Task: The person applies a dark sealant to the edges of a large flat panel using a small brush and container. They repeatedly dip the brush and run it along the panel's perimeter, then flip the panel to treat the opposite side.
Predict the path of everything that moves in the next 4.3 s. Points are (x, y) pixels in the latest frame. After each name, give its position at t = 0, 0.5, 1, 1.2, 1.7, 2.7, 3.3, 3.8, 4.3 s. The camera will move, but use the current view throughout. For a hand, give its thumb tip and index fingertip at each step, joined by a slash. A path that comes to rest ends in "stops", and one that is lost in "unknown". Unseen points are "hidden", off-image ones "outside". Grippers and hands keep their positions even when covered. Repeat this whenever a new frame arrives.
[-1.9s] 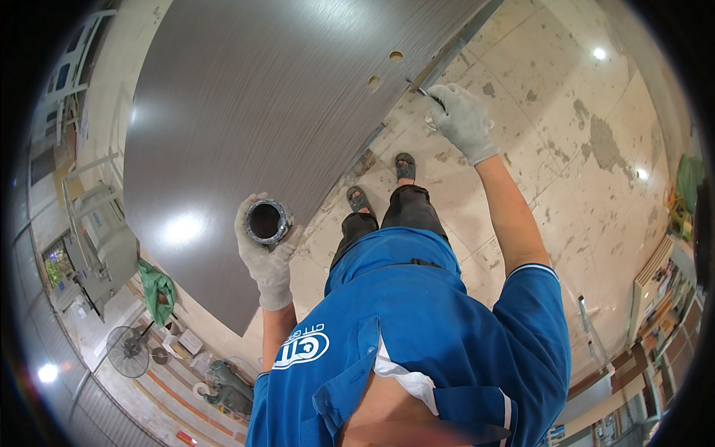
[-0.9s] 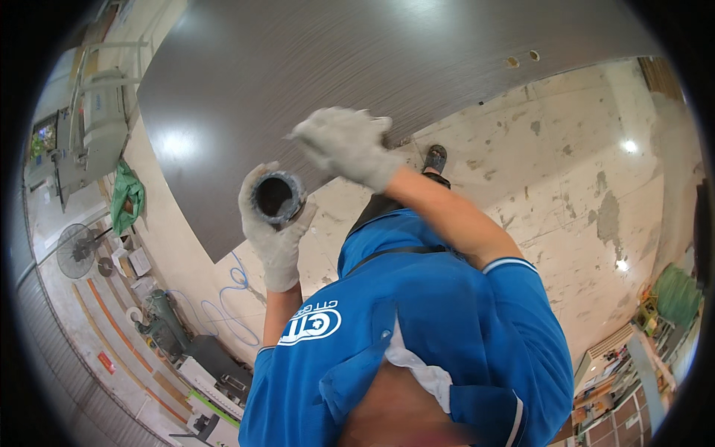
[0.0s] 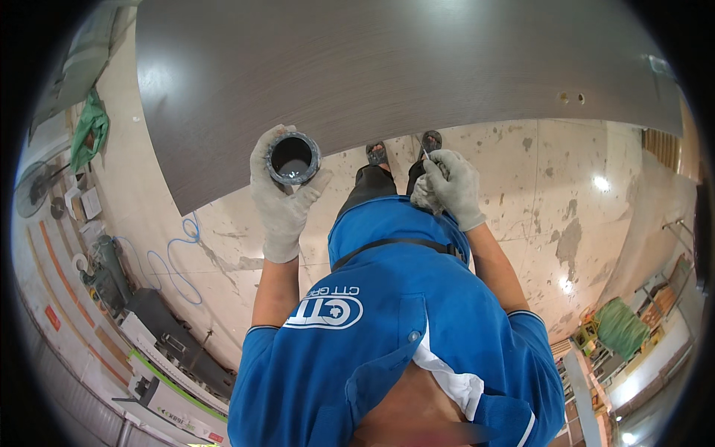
small round sealant container: (293, 159) (270, 175) (266, 183) (266, 185) (254, 195) (232, 204) (240, 196) (257, 184) (305, 163)
thin small brush: (427, 153) (387, 158) (421, 150) (372, 158) (362, 158) (328, 170) (377, 168) (369, 159) (429, 144)
stained white rag: (426, 194) (389, 192) (419, 179) (377, 190) (373, 196) (341, 207) (375, 203) (374, 199) (424, 189)
left hand: (333, 175)/(283, 132) (309, 188)/(260, 149) (303, 195)/(255, 156) (303, 196)/(254, 158) (289, 204)/(240, 172) (265, 206)/(218, 183) (275, 202)/(230, 174) (294, 193)/(245, 158) (349, 178)/(294, 133)
right hand: (430, 163)/(434, 157) (387, 162)/(391, 156) (422, 154)/(425, 150) (374, 167)/(379, 162) (365, 168)/(370, 165) (328, 179)/(333, 174) (373, 174)/(378, 169) (371, 169)/(375, 164) (434, 157)/(436, 151)

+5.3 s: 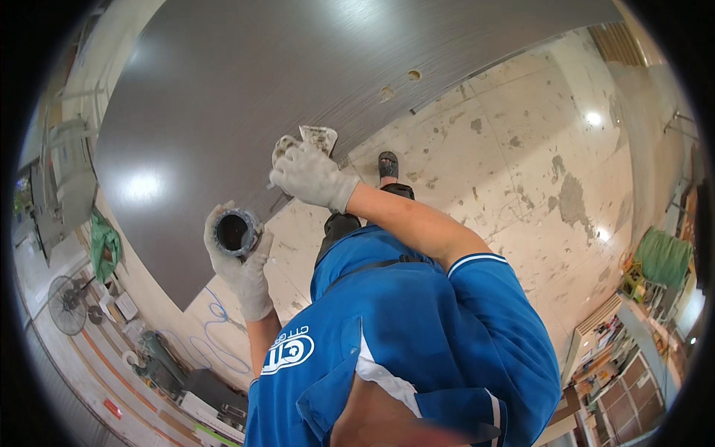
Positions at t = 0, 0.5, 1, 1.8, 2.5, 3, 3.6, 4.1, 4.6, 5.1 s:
small round sealant container: (236, 232) (252, 230) (265, 216) (268, 203) (311, 153) (328, 137) (336, 127) (342, 123) (354, 118) (358, 114)
thin small brush: (271, 186) (330, 167) (388, 152) (393, 136) (467, 98) (432, 108) (471, 92) (486, 85) (511, 69) (494, 83)
stained white rag: (313, 141) (470, 43) (390, 199) (399, 174) (465, 127) (439, 142) (471, 116) (477, 121) (507, 97) (487, 120)
left hand: (273, 232)/(219, 208) (292, 232)/(234, 204) (303, 226)/(253, 189) (307, 211)/(255, 177) (355, 167)/(297, 125) (370, 150)/(315, 109) (381, 143)/(323, 99) (385, 139)/(328, 94) (396, 133)/(337, 91) (399, 131)/(342, 88)
right hand: (290, 171)/(290, 159) (462, 32)/(468, 31) (392, 171)/(394, 165) (401, 148)/(401, 141) (467, 106)/(464, 104) (443, 118)/(441, 112) (470, 97)/(470, 95) (483, 89)/(484, 89) (510, 73)/(511, 74) (492, 86)/(491, 84)

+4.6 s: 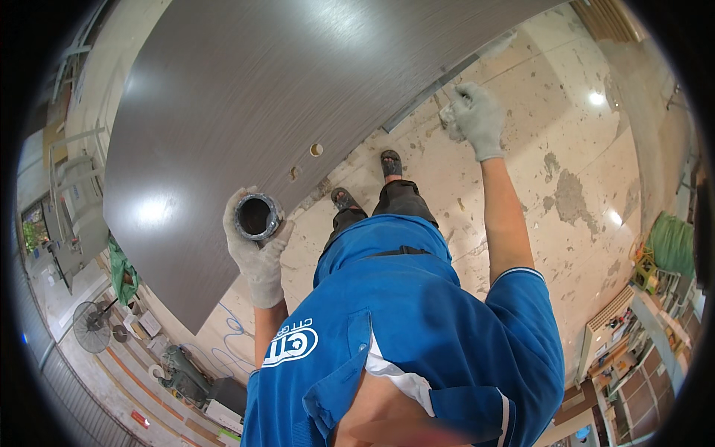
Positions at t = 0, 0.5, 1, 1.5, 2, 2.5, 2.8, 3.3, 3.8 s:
small round sealant container: (257, 217) (260, 213) (265, 217) (240, 249) (242, 248) (375, 143) (418, 124) (430, 129) (434, 135)
thin small brush: (454, 87) (434, 109) (416, 124) (381, 114) (347, 107) (485, 73) (455, 112) (439, 131) (448, 139)
stained white rag: (451, 122) (428, 154) (419, 145) (304, 133) (380, 75) (493, 118) (498, 119) (514, 71) (475, 153)
left hand: (295, 222)/(243, 191) (299, 219)/(245, 188) (304, 221)/(251, 192) (275, 246)/(225, 226) (274, 242)/(225, 227) (411, 150)/(361, 117) (434, 136)/(401, 96) (443, 141)/(414, 101) (443, 144)/(418, 106)
right hand: (451, 93)/(456, 91) (430, 114)/(431, 110) (414, 131)/(415, 124) (292, 142)/(292, 132) (371, 96)/(371, 95) (493, 85)/(492, 81) (482, 112)/(479, 102) (466, 124)/(456, 122) (466, 140)/(464, 129)

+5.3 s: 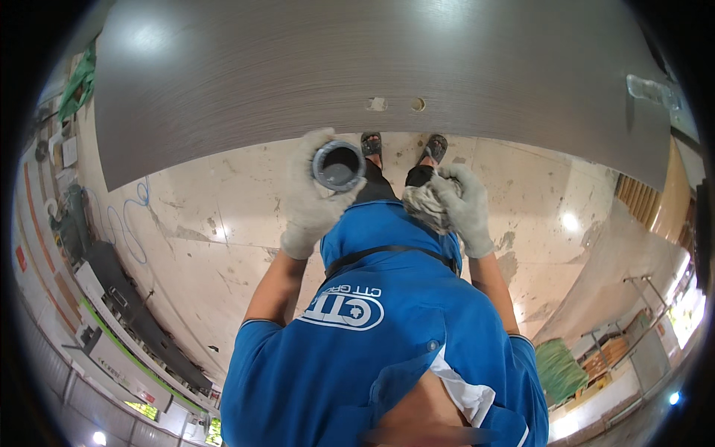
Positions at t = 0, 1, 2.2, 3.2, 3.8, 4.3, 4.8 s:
small round sealant container: (337, 167) (298, 155) (300, 154) (463, 134) (518, 144) (514, 142) (520, 144)
thin small brush: (436, 168) (412, 155) (477, 157) (531, 162) (540, 160) (549, 167) (578, 175)
stained white rag: (425, 205) (400, 189) (455, 183) (517, 181) (521, 191) (521, 188) (549, 186)
left hand: (360, 183)/(331, 136) (330, 171)/(293, 122) (336, 172)/(293, 119) (478, 160)/(466, 93) (524, 173)/(525, 111) (518, 172)/(524, 110) (526, 171)/(530, 111)
right hand: (438, 181)/(439, 176) (408, 165)/(413, 161) (462, 160)/(466, 159) (535, 168)/(534, 166) (546, 167)/(545, 164) (550, 170)/(550, 166) (574, 176)/(573, 174)

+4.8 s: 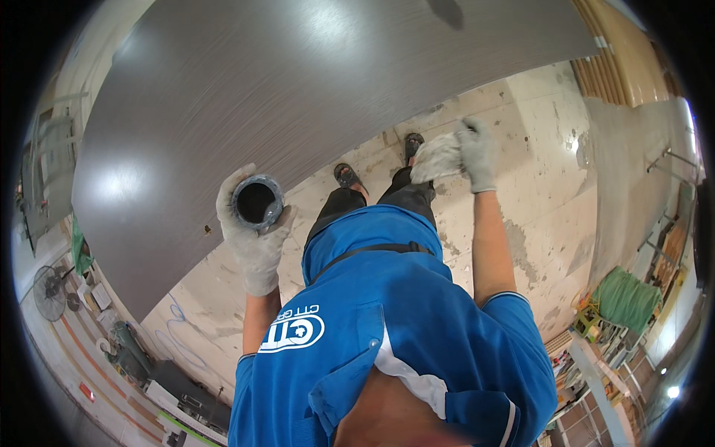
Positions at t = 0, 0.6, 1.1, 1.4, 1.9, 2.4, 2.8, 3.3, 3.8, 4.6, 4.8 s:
small round sealant container: (257, 202) (333, 156) (340, 147) (345, 145) (360, 138) (398, 126) (419, 128) (413, 119) (467, 95) (493, 80) (496, 77)
thin small brush: (464, 121) (432, 124) (426, 125) (426, 126) (452, 116) (504, 101) (520, 97) (533, 95) (519, 97) (517, 84) (547, 80)
stained white rag: (437, 158) (433, 150) (424, 167) (430, 153) (449, 151) (484, 134) (503, 125) (524, 117) (523, 122) (521, 106) (535, 107)
left hand: (299, 207)/(244, 172) (375, 171)/(319, 123) (384, 163)/(331, 114) (387, 162)/(334, 113) (398, 157)/(348, 106) (432, 146)/(385, 94) (450, 146)/(407, 95) (450, 137)/(401, 86) (493, 119)/(457, 64) (515, 106)/(479, 51) (518, 103)/(484, 49)
right hand: (457, 126)/(461, 123) (434, 130)/(438, 128) (431, 130)/(432, 127) (433, 139)/(432, 130) (461, 120)/(461, 116) (498, 104)/(499, 99) (512, 97)/(512, 97) (524, 100)/(525, 99) (519, 98)/(519, 97) (526, 93)/(526, 92) (542, 87)/(543, 87)

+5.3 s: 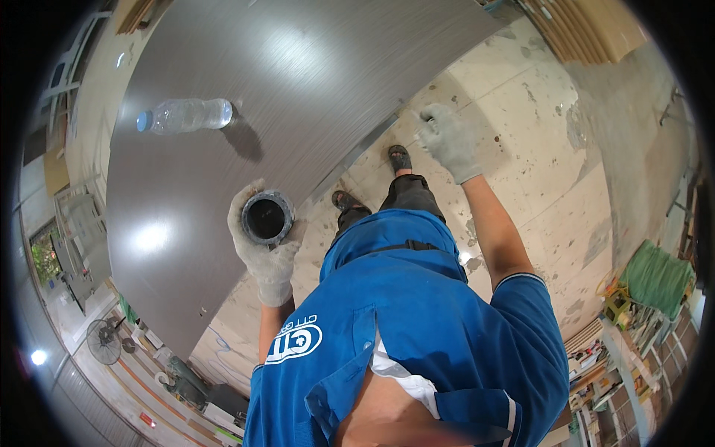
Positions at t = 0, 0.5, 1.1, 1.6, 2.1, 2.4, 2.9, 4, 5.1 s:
small round sealant container: (267, 218) (281, 202) (295, 183) (309, 165) (315, 161) (318, 164) (319, 169) (312, 199) (270, 346)
thin small brush: (416, 112) (466, 80) (462, 74) (508, 48) (506, 46) (508, 49) (511, 51) (457, 23) (233, 294)
stained white rag: (427, 140) (452, 121) (464, 100) (496, 86) (500, 82) (503, 85) (504, 87) (503, 26) (227, 256)
left hand: (308, 220)/(252, 189) (322, 201)/(267, 172) (338, 186)/(281, 151) (352, 174)/(295, 135) (358, 173)/(304, 131) (355, 175)/(304, 135) (360, 179)/(306, 139) (352, 199)/(293, 170) (281, 338)/(255, 335)
right hand: (427, 118)/(432, 111) (459, 86)/(465, 85) (469, 76)/(471, 74) (505, 58)/(509, 58) (507, 55)/(509, 55) (509, 57)/(511, 56) (511, 60)/(513, 60) (465, 29)/(467, 24) (235, 284)/(233, 283)

